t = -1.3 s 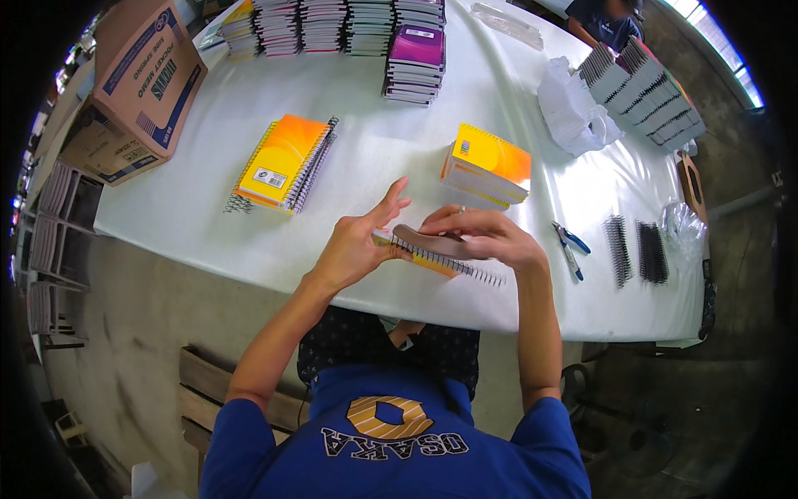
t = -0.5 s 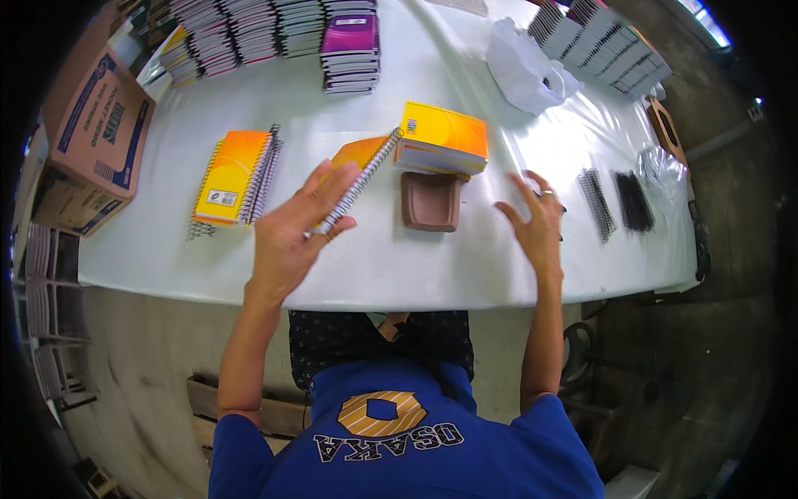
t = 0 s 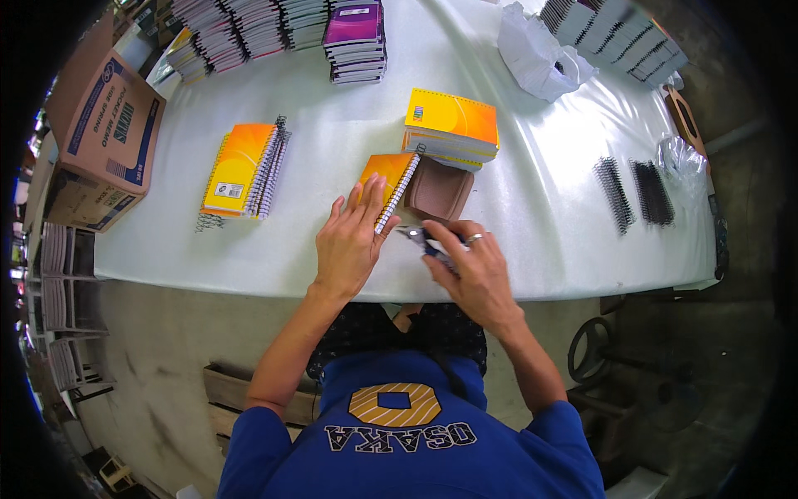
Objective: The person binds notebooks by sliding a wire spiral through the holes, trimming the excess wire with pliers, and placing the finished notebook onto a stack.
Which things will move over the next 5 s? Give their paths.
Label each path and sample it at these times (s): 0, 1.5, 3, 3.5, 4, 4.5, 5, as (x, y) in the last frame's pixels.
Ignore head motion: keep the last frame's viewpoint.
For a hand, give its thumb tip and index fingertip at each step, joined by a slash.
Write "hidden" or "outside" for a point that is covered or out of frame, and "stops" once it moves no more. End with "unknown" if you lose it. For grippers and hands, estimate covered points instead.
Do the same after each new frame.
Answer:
brown rubber pad: (440, 190) (440, 190) (440, 190) (440, 190) (440, 190) (440, 190) (459, 211)
blue-handled pliers: (428, 245) (553, 190) stops
yellow-orange notebook: (384, 187) (236, 172) stops
yellow-orange notebook: (453, 117) (446, 115) (385, 218) (376, 223) (375, 220) (374, 222) (367, 229)
black wire spiral: (399, 191) (260, 174) hidden hidden hidden hidden hidden
black wire spiral: hidden hidden (619, 177) (511, 206) (459, 222) (451, 232) (447, 259)
left hand: (393, 218)/(381, 175) (231, 163)/(231, 137) (419, 236)/(428, 191) (424, 230)/(421, 187) (424, 230)/(424, 188) (424, 239)/(437, 199) (407, 262)/(441, 211)
right hand: (433, 257)/(436, 222) (395, 118)/(385, 102) (591, 177)/(593, 169) (499, 206)/(495, 186) (446, 228)/(441, 214) (450, 235)/(443, 224) (477, 225)/(459, 198)

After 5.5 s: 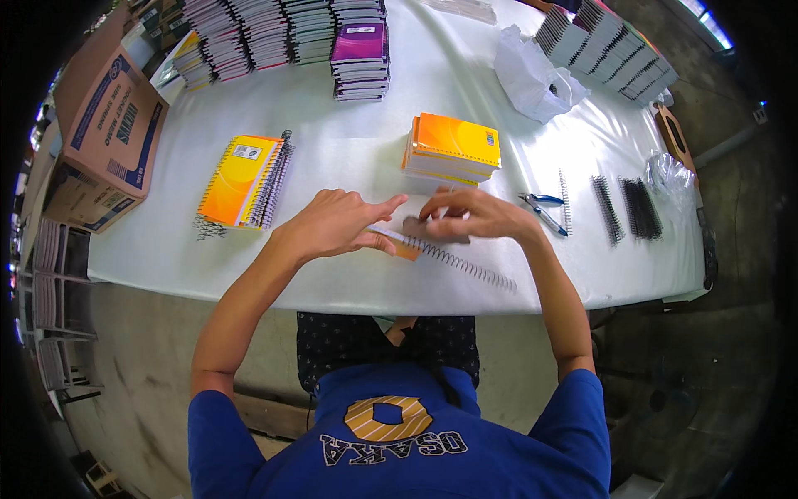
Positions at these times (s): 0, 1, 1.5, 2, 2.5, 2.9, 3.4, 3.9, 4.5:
brown rubber pad: (433, 230) (424, 211) (397, 214) (424, 199) (449, 209) stops
blue-handled pliers: (541, 208) (541, 208) (541, 208) (541, 208) (539, 202) (414, 258) (401, 268) (513, 212) (546, 229)
yellow-orange notebook: (380, 242) (379, 228) (383, 231) (382, 237) (361, 190) (378, 200) (377, 201) (242, 168) (237, 173)
black wire spiral: (459, 262) (426, 228) (414, 235) (398, 236) (365, 196) (395, 205) (397, 203) (261, 172) hidden
left hand: (387, 256)/(401, 196) (372, 237)/(363, 151) (377, 232)/(355, 159) (371, 243)/(372, 195) (358, 225)/(343, 180) (389, 231)/(381, 197) (389, 233)/(377, 196) (257, 216)/(239, 169) (364, 207)/(328, 129)
right hand: (436, 233)/(427, 224) (427, 215)/(403, 203) (410, 202)/(387, 199) (420, 213)/(419, 197) (528, 219)/(536, 194) (408, 272)/(418, 241) (399, 268)/(407, 264) (518, 209)/(532, 197) (487, 159)/(496, 161)

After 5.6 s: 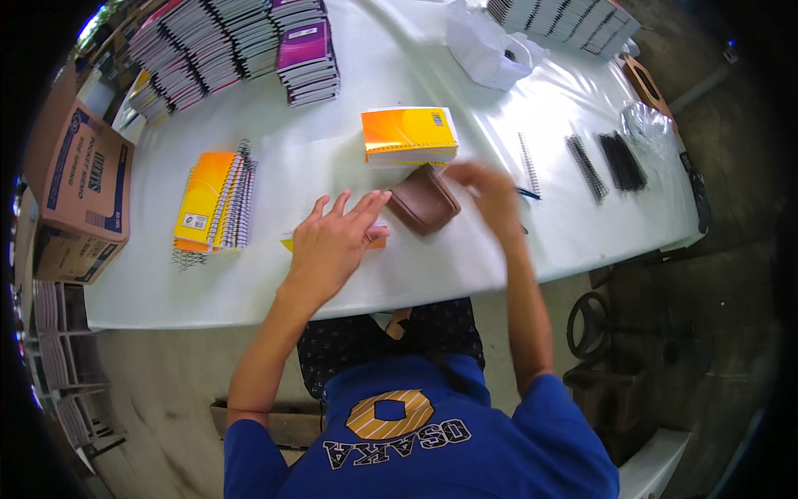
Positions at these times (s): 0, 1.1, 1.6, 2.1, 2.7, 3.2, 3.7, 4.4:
brown rubber pad: (424, 200) (424, 200) (424, 200) (418, 208) (406, 220) (393, 219) (381, 216) (364, 206)
yellow-orange notebook: (337, 240) (340, 233) (341, 236) (342, 250) (354, 247) (359, 238) (360, 234) (365, 235)
black wire spiral: (527, 162) (424, 221) (430, 224) (432, 253) (425, 253) (399, 242) (377, 239) (356, 233)
left hand: (380, 237)/(383, 191) (385, 237)/(388, 191) (388, 240)/(396, 196) (386, 268)/(391, 241) (366, 265)/(363, 194) (360, 248)/(356, 182) (357, 240)/(347, 173) (353, 238)/(315, 169)
right hand: (458, 179)/(452, 166) (409, 228)/(402, 217) (409, 228)/(406, 214) (435, 235)/(414, 208) (409, 230)/(387, 221) (409, 215)/(369, 206) (395, 211)/(373, 205) (375, 210)/(353, 201)

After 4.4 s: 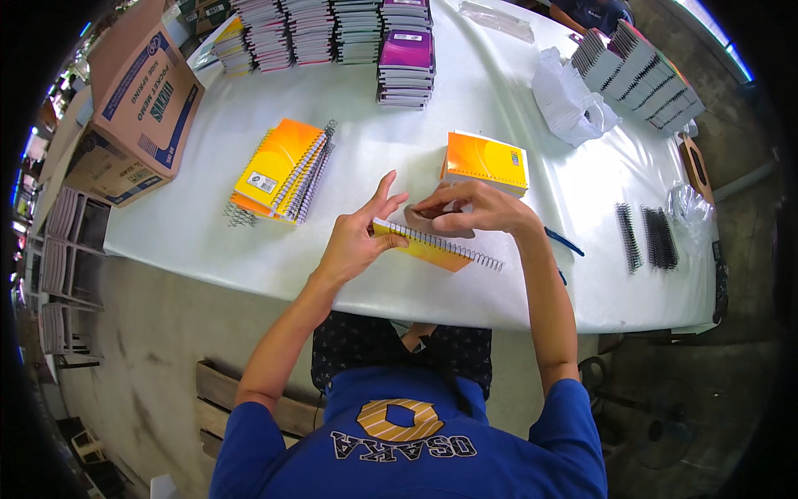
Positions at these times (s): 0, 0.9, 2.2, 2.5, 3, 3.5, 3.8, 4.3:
brown rubber pad: (436, 220) (478, 227) stops
blue-handled pliers: (561, 246) (561, 246) (411, 263) (558, 223) (553, 230) stops
yellow-orange notebook: (421, 246) (394, 195) (397, 191) (283, 127) (283, 123) (271, 159) stops
yellow-orange notebook: (486, 160) (486, 160) (486, 160) (486, 160) (486, 160) (489, 160) (497, 163) (414, 213)
black wire spiral: (439, 243) (397, 196) (415, 196) (294, 113) (280, 115) hidden hidden hidden
left hand: (409, 245)/(391, 170) (382, 219)/(398, 183) (368, 227)/(401, 181) (269, 148)/(276, 109) (234, 110)/(253, 87) (274, 137)/(263, 100) (403, 176)/(379, 113) (377, 216)/(386, 166)
right hand: (444, 226)/(420, 211) (494, 252)/(509, 208) (418, 275)/(415, 266) (552, 228)/(560, 214) (293, 159)/(288, 118) (517, 158)/(534, 172) (526, 169)/(541, 181) (448, 238)/(453, 222)

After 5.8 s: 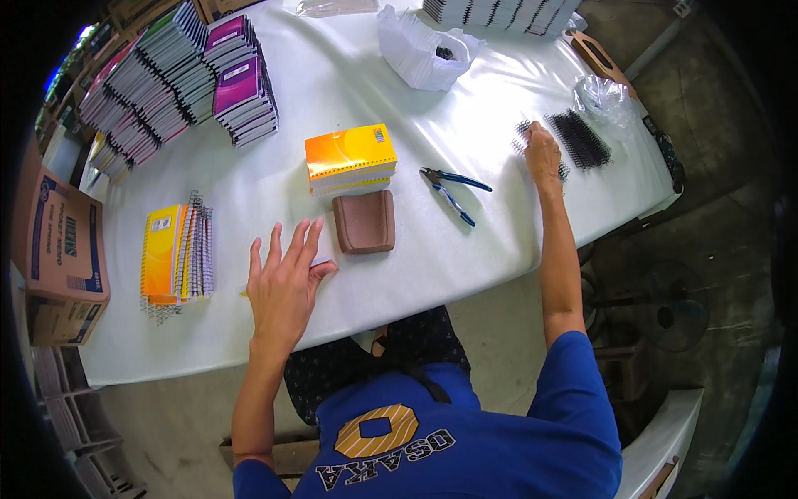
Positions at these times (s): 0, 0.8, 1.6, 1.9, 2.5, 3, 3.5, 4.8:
brown rubber pad: (364, 222) (364, 222) (364, 222) (367, 221) (332, 247) (325, 234) (319, 245) (358, 229)
yellow-orange notebook: (293, 274) (291, 276) (292, 276) (295, 282) (296, 281) (292, 279) (298, 273) (285, 258)
black wire spiral: (529, 142) (377, 240) (378, 251) (373, 276) (374, 266) (341, 271) (335, 259) (286, 249)
left hand: (334, 265)/(320, 219) (342, 259)/(323, 216) (340, 269)/(341, 232) (347, 289)/(342, 243) (320, 289)/(303, 223) (297, 290)/(277, 217) (299, 278)/(242, 219) (278, 273)/(243, 207)
right hand: (525, 139)/(533, 136) (358, 244)/(351, 235) (355, 256)/(350, 243) (384, 237)/(377, 205) (364, 254)/(342, 247) (344, 240)/(320, 239) (348, 240)/(320, 244) (352, 231)/(340, 191)

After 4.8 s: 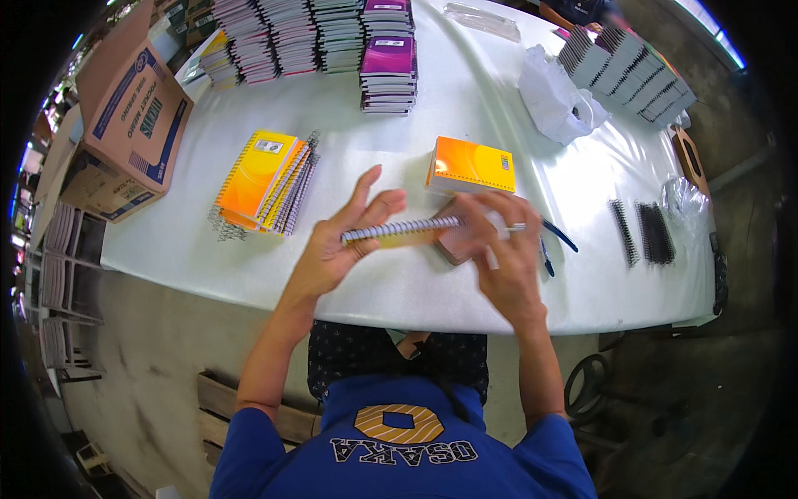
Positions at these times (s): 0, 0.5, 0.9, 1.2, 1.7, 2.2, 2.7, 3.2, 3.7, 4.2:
blue-handled pliers: (551, 240) (551, 240) (489, 276) (500, 254) (426, 259) (504, 227) (538, 242) stops
yellow-orange notebook: (397, 235) (386, 204) (395, 202) (389, 204) (400, 194) (326, 157) (260, 171) stops
yellow-orange notebook: (474, 163) (474, 163) (474, 163) (474, 163) (474, 163) (474, 163) (479, 162) (499, 150) (431, 208) (431, 262)
black wire spiral: (405, 227) (393, 199) (403, 202) (397, 203) (412, 197) (350, 164) (288, 165) hidden hidden hidden
left hand: (386, 245)/(372, 170) (393, 225)/(389, 175) (395, 232)/(385, 193) (391, 233)/(378, 195) (384, 235)/(392, 183) (338, 196)/(331, 147) (313, 200)/(297, 133) (483, 190)/(470, 95) (376, 224)/(381, 171) (424, 270)/(441, 230)
right hand: (462, 237)/(470, 198) (516, 224)/(537, 189) (507, 255)/(513, 235) (506, 261)/(517, 235) (425, 279)/(432, 240) (493, 238)/(496, 218) (506, 167)/(514, 180) (527, 148)/(530, 139) (450, 224)/(451, 212) (453, 267)/(452, 242)

